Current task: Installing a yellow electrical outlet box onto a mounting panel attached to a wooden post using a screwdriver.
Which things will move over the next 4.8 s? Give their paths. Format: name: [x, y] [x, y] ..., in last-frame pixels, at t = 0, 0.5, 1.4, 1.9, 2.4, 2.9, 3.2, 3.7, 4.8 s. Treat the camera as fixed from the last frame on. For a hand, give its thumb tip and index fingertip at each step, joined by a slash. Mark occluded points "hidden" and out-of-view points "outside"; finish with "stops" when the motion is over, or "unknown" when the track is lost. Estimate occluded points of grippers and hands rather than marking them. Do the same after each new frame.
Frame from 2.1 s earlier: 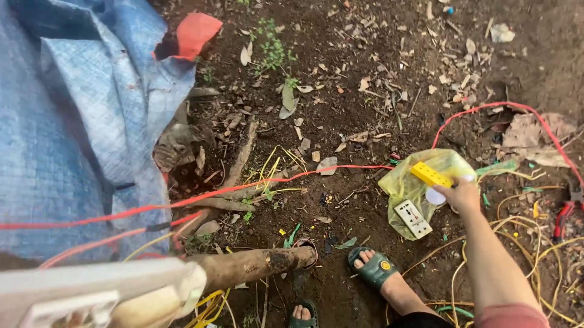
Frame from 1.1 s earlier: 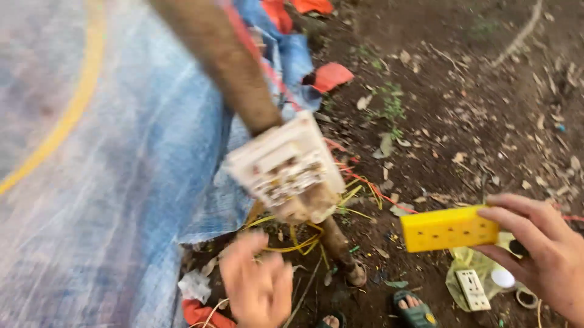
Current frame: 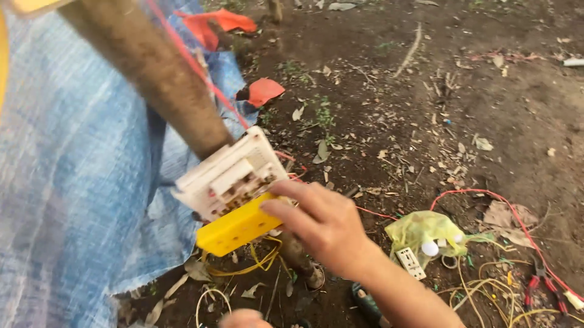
yellow outlet box cover: [240, 225] [250, 238] [255, 210] stops
black screwdriver: [350, 193] [330, 198] [301, 205] [300, 202] [301, 201] [303, 203] [301, 205] [300, 206] [309, 204]
right hand: [281, 209]/[269, 202] [282, 231]/[275, 209] [277, 210]/[271, 182] [274, 207]/[267, 181] [274, 208]/[268, 182] [274, 212]/[269, 179] [272, 212]/[268, 183] [274, 207]/[270, 182] [282, 204]/[282, 181]

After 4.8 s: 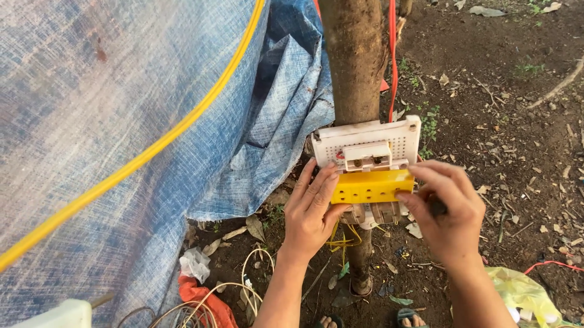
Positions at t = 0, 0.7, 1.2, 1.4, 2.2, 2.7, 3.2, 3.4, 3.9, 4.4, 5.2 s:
yellow outlet box cover: [370, 187] [375, 182] [378, 181] [376, 181] [374, 184] [374, 178] [373, 177] [374, 174] stops
black screwdriver: [435, 204] [437, 193] [439, 189] [438, 190] [439, 190] [434, 186] [432, 181] [434, 172] [434, 170] [438, 182] [469, 267]
left hand: [352, 200]/[333, 177] [358, 199]/[338, 176] [363, 202]/[342, 177] [354, 195]/[332, 172] [344, 188]/[343, 173] [345, 183]/[342, 169] [351, 185]/[338, 161] [354, 184]/[337, 156] [358, 184]/[342, 152] [364, 192]/[339, 149] [300, 257]/[297, 251]
right hand: [400, 193]/[412, 171] [400, 186]/[411, 163] [406, 182]/[413, 156] [404, 184]/[411, 159] [404, 186]/[410, 169] [407, 171]/[411, 156] [405, 169]/[412, 153] [406, 168]/[422, 143] [405, 163]/[411, 145] [405, 176]/[422, 145] [453, 260]/[456, 263]

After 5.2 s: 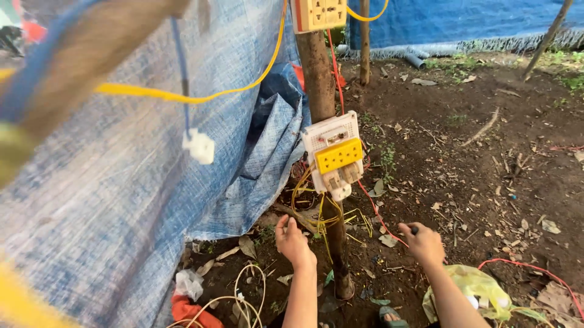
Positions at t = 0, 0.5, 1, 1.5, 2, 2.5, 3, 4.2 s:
black screwdriver: [413, 231] [414, 223] [394, 193] [387, 196] [390, 185] [383, 168] [364, 170] [359, 170]
left hand: [291, 220]/[289, 217] [299, 223]/[285, 216] [338, 188]/[317, 176] [340, 183]/[326, 175] [343, 181]/[325, 172] [334, 165]/[324, 151] stops
right hand: [401, 225]/[406, 232] [398, 214]/[398, 219] [385, 191]/[390, 184] [386, 199]/[386, 189] [390, 197]/[395, 186] [381, 179]/[388, 167] [365, 181]/[371, 171] [353, 178]/[364, 171]

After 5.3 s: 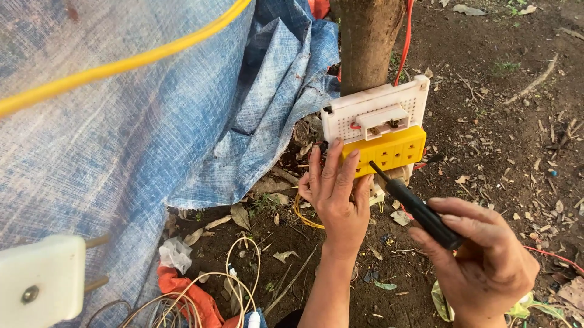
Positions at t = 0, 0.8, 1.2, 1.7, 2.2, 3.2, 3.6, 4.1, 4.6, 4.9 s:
black screwdriver: [415, 206] [415, 201] [412, 202] [409, 204] [465, 194] [449, 192] [451, 192] [448, 193] stops
right hand: [408, 230]/[450, 223] [424, 226]/[439, 219] [422, 234]/[431, 226] [420, 242]/[436, 235] [476, 220]/[525, 226] [459, 223]/[498, 219] [456, 216]/[500, 210] [448, 219]/[495, 214] [456, 215]/[481, 216] [454, 220]/[479, 220]

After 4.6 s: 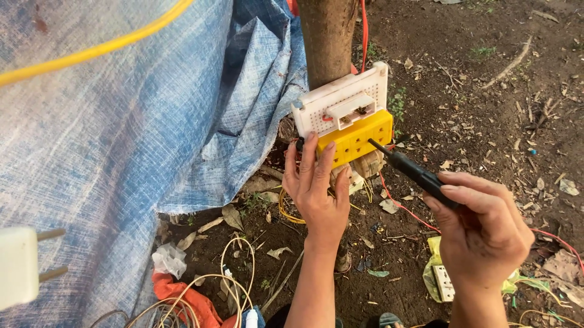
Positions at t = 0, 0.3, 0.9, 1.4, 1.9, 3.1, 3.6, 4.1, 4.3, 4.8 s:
black screwdriver: [416, 173] [415, 176] [412, 188] [394, 184] [385, 188] [440, 179] [455, 182] [431, 187] [430, 189] [427, 179]
left hand: [344, 164]/[325, 146] [342, 162]/[312, 141] [342, 161]/[314, 141] [341, 160]/[314, 141] stops
right hand: [425, 196]/[448, 195] [424, 200]/[446, 198] [424, 214]/[456, 207] [403, 209]/[432, 203] [391, 221]/[411, 202] [453, 201]/[481, 191] [475, 200]/[499, 190] [451, 208]/[473, 198] [448, 211]/[473, 201] [444, 201]/[470, 190]

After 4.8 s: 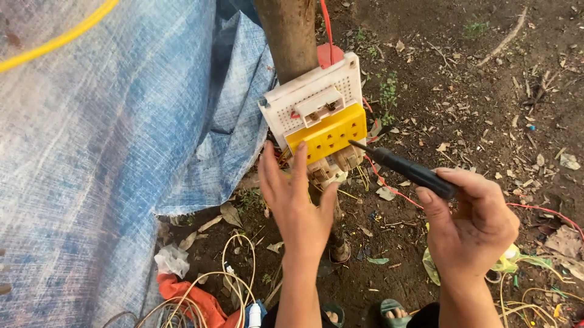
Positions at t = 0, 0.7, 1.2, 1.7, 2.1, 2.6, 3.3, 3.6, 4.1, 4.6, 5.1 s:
black screwdriver: [403, 168] [397, 171] [389, 170] [384, 171] [390, 167] [383, 167] [388, 160] [388, 162] [365, 174] [363, 172] [363, 177]
left hand: [337, 179]/[299, 144] [327, 177]/[298, 145] stops
right hand: [422, 189]/[447, 177] [401, 187]/[420, 174] [394, 185]/[412, 173] [383, 187]/[404, 175] [390, 183]/[412, 179] [380, 179]/[395, 164] [376, 172]/[396, 161] [374, 173]/[402, 161] [360, 184]/[378, 173] [355, 182]/[375, 172] [349, 192]/[382, 179]

